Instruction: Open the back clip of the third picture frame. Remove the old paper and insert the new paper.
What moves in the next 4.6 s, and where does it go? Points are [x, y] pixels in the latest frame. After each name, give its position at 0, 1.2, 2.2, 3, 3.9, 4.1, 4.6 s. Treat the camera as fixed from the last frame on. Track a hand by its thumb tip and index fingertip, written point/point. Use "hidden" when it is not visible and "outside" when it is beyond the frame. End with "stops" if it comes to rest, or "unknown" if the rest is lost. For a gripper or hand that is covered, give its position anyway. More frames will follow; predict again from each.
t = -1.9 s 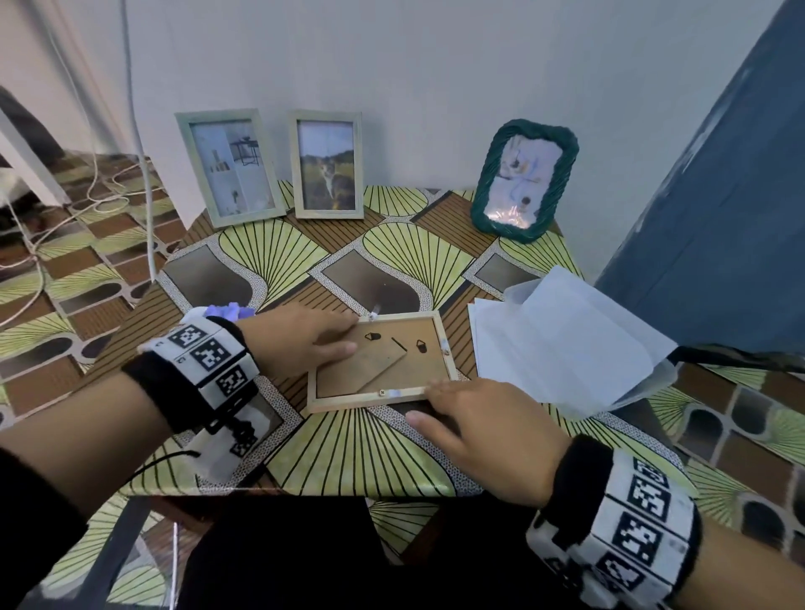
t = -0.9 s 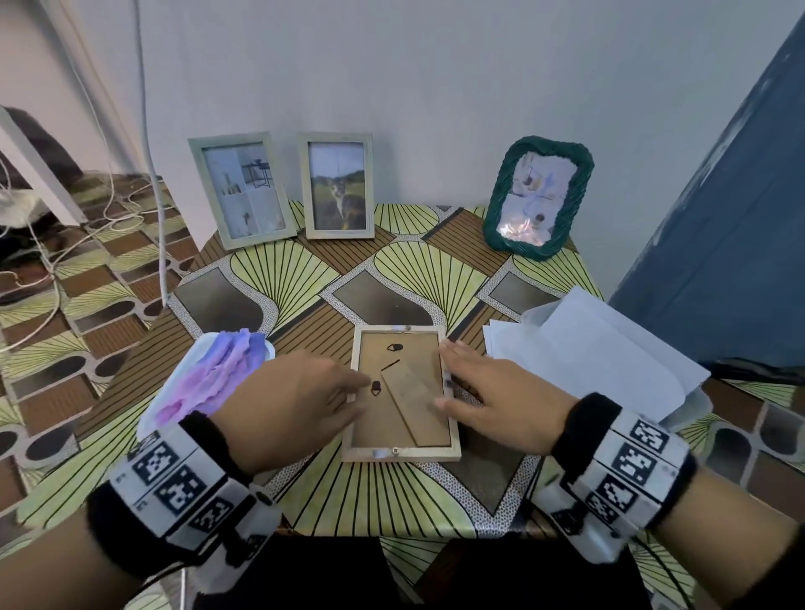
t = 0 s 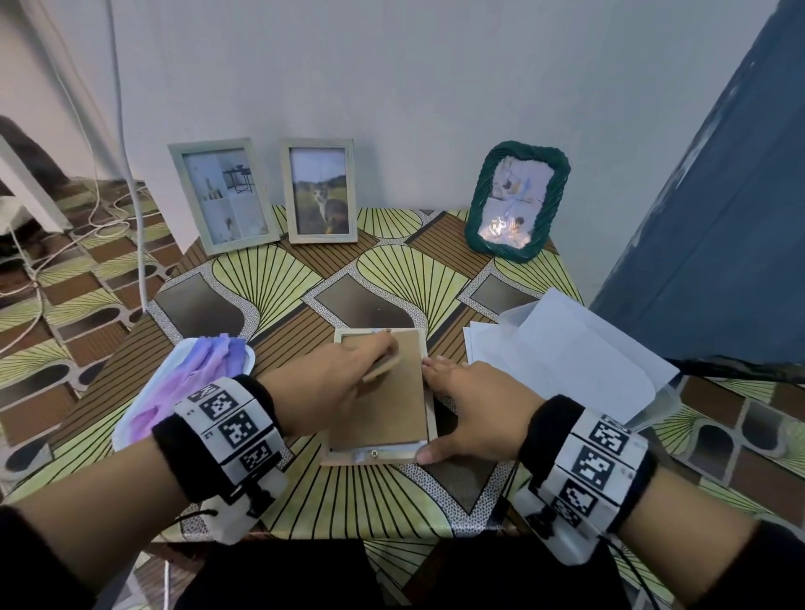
brown frame backing board with stand: [381, 392] [252, 414] [294, 435] [304, 443] stops
left hand: [378, 373]/[391, 360] [265, 395]/[306, 345] [335, 367]/[358, 349] [377, 439]/[372, 338] [383, 431]/[373, 353] [385, 436]/[383, 340] [386, 434]/[385, 335]
right hand: [414, 458]/[410, 358] [413, 460]/[418, 361] [421, 424]/[424, 366] [406, 424]/[415, 334] [407, 423]/[412, 347] [405, 431]/[416, 331] [401, 441]/[407, 338]

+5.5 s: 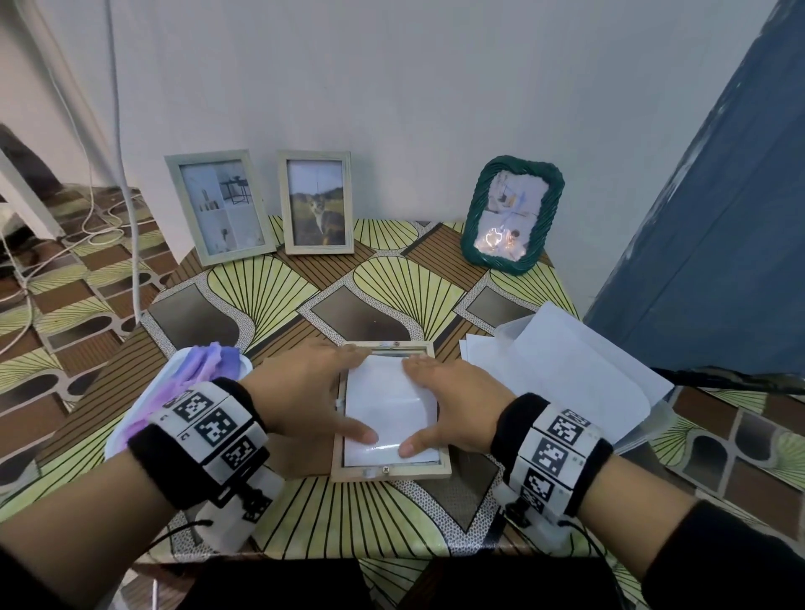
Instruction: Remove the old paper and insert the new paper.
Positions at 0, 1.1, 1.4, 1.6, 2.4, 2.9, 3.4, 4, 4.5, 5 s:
white paper insert: [390, 407] [390, 410] [389, 412] [391, 410] [392, 404] [440, 348] [513, 374] [509, 403] [526, 407] [526, 407]
clear plastic tray of white sheets: [584, 374] [584, 374] [584, 374] [584, 374] [584, 374] [584, 374] [602, 366] [595, 374] [585, 382] [585, 382]
left hand: [378, 436]/[372, 369] [373, 436]/[365, 355] [375, 435]/[373, 364] [374, 437]/[372, 372] [366, 426]/[376, 330] [396, 343]/[391, 263] [477, 367]/[474, 305] [486, 394]/[481, 357] [507, 319]/[506, 293] [518, 355]/[510, 310]
right hand: [398, 449]/[401, 354] [400, 454]/[407, 350] [400, 449]/[407, 347] [404, 429]/[409, 342] [487, 360]/[480, 310] [534, 393]/[519, 351] [591, 356]/[570, 323] [552, 389]/[528, 354] [535, 399]/[521, 358] [626, 371]/[634, 358]

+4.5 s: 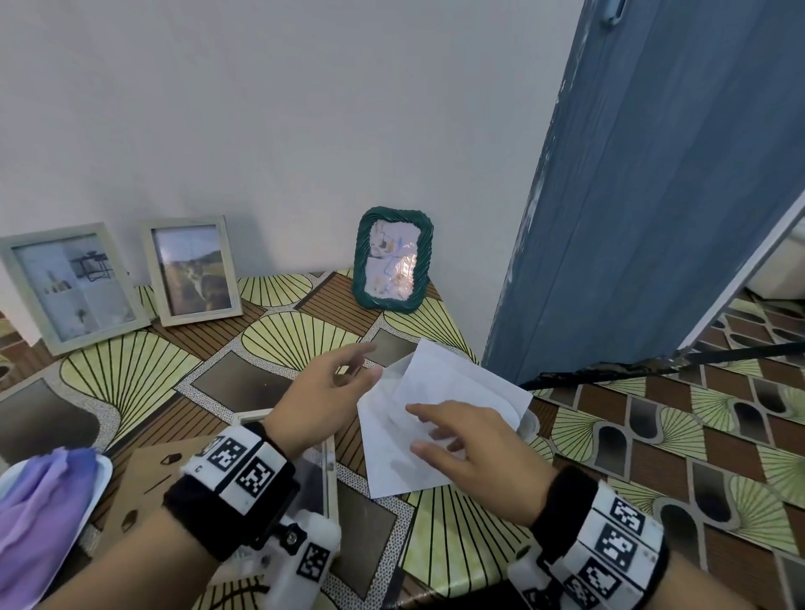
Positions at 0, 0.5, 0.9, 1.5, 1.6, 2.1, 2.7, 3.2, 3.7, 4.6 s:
light wooden picture frame: [306, 478] [306, 478] [306, 478] [306, 478] [306, 478] [306, 478] [306, 478] [269, 487] stops
brown frame backing board with stand: [148, 491] [148, 491] [148, 491] [148, 491] [148, 491] [148, 491] [148, 491] [148, 491] [148, 491] [117, 562]
cat photo print with white back: hidden [459, 397] [468, 386] [425, 286] [393, 311] [314, 464] [271, 483] [277, 482] stops
left hand: [381, 364]/[381, 338] [401, 395]/[391, 352] [399, 399]/[391, 359] [330, 330]/[313, 280] [297, 359]/[286, 299] [223, 541]/[218, 453] [220, 547]/[223, 468] [230, 537]/[231, 449] [240, 507]/[250, 436] outside/[179, 501]
right hand: [412, 439]/[400, 399] [496, 392]/[500, 379] [507, 372]/[512, 377] [486, 275]/[488, 286] [454, 303]/[455, 305] [336, 471]/[334, 439] [288, 518]/[324, 502] [292, 528]/[296, 428] stops

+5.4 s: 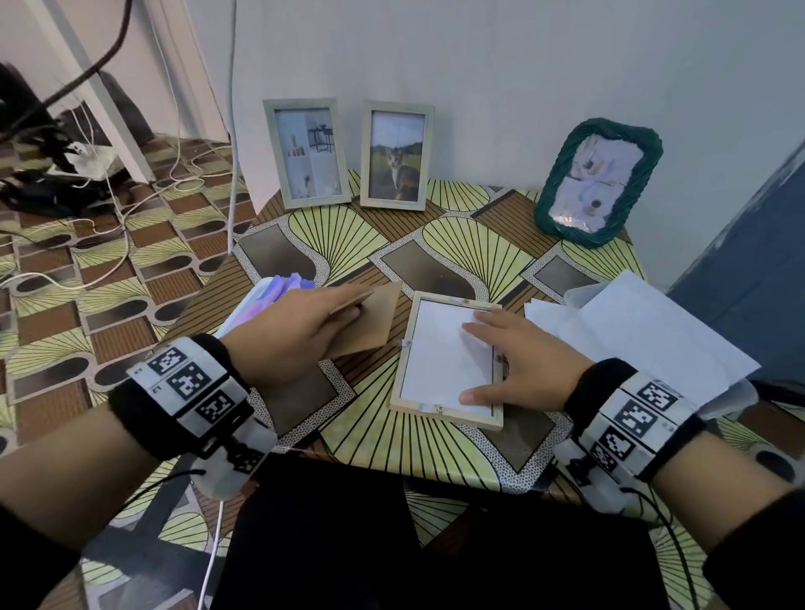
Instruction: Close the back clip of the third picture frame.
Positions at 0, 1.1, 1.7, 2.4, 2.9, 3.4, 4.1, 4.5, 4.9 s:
brown frame backing board with stand: [361, 321] [456, 357] [454, 356] stops
left hand: [354, 307]/[376, 290] [459, 356]/[472, 326] [464, 393]/[474, 326] [409, 374]/[416, 335] [408, 375]/[405, 353] [407, 377]/[394, 355] [407, 369]/[414, 310] [403, 374]/[415, 330] [402, 375]/[424, 334]
right hand: [461, 396]/[463, 317] [495, 393]/[489, 330] [494, 393]/[492, 328] [492, 376]/[494, 363] [484, 385]/[493, 366] [485, 384]/[492, 359] [483, 385]/[485, 351] [482, 385]/[483, 353] [483, 384]/[474, 351]

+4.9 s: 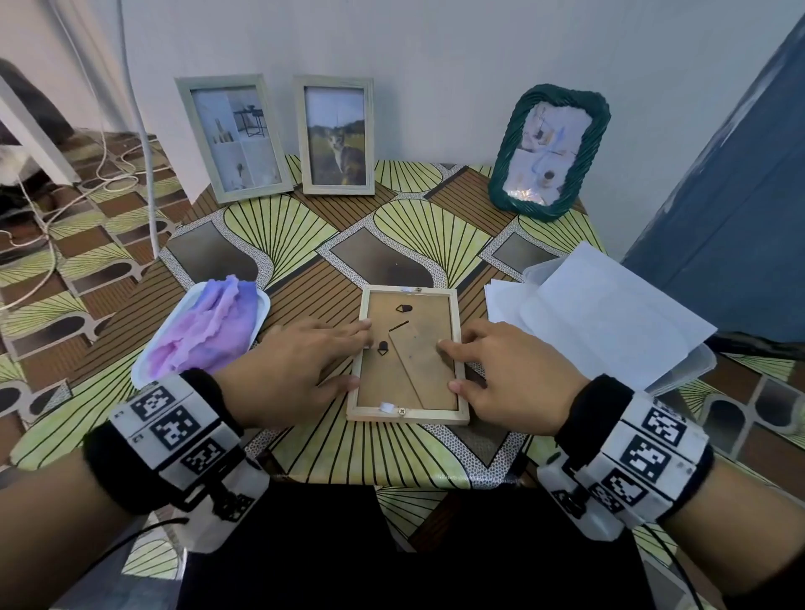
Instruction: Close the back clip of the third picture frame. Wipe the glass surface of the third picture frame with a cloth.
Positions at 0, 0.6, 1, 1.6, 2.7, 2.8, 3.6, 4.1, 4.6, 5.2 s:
light wooden picture frame: [409, 352] [408, 354] [399, 351] [398, 354] [400, 351] [400, 351] [402, 349] [435, 315] [367, 344] [358, 363]
cat photo print with white back: hidden hidden hidden hidden hidden hidden hidden hidden [367, 343] [358, 362]
left hand: [359, 377]/[380, 329] [352, 440]/[388, 405] [329, 438]/[342, 387] [338, 374]/[330, 310] [344, 375]/[345, 332] [343, 379]/[344, 335] [412, 396]/[424, 335] [425, 308]/[455, 273] [332, 311]/[346, 290] [325, 356]/[328, 341]
right hand: [446, 377]/[435, 342] [443, 328]/[436, 300] [440, 338]/[448, 333] [456, 375]/[453, 383] [456, 359]/[449, 336] [456, 359]/[449, 336] [464, 357]/[445, 324] [500, 279]/[481, 257] [386, 408]/[399, 312] [397, 421]/[411, 317]

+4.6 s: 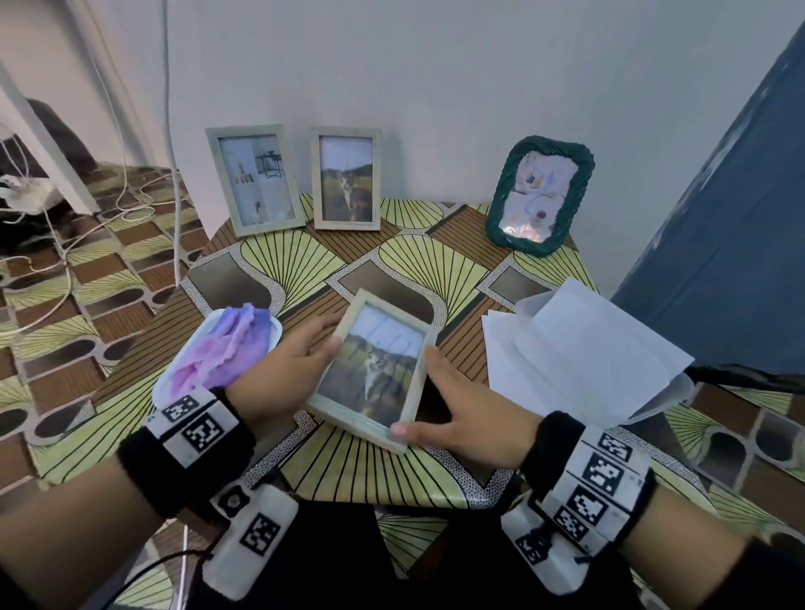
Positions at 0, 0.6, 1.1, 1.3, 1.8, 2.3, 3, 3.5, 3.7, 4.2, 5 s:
light wooden picture frame: [372, 369] [363, 386] [363, 387] [362, 388] [367, 390] [369, 389] [367, 388] [381, 387] [380, 381] stops
cat photo print with white back: [372, 367] [364, 385] [362, 386] [360, 386] [367, 392] [364, 393] stops
purple and pink cloth: [220, 348] [220, 348] [229, 350] [233, 353] [335, 341] [369, 380] [364, 366] [382, 359] [381, 354] [373, 363] [387, 351]
left hand: [341, 337]/[353, 318] [333, 380]/[336, 365] [244, 386]/[257, 337] [236, 383]/[250, 341] [335, 364]/[343, 351] [367, 351]/[373, 366] [338, 401]/[337, 339] [352, 438]/[353, 333] [354, 435]/[357, 328] [359, 426]/[355, 327] [354, 436]/[358, 329]
right hand: [389, 429]/[402, 340] [399, 442]/[413, 344] [396, 439]/[411, 340] [399, 445]/[409, 342] [402, 444]/[396, 356] [405, 368]/[415, 327] [349, 406]/[336, 376] [378, 391]/[380, 386] [367, 389]/[372, 358] [376, 400]/[338, 376] [394, 370]/[366, 333]

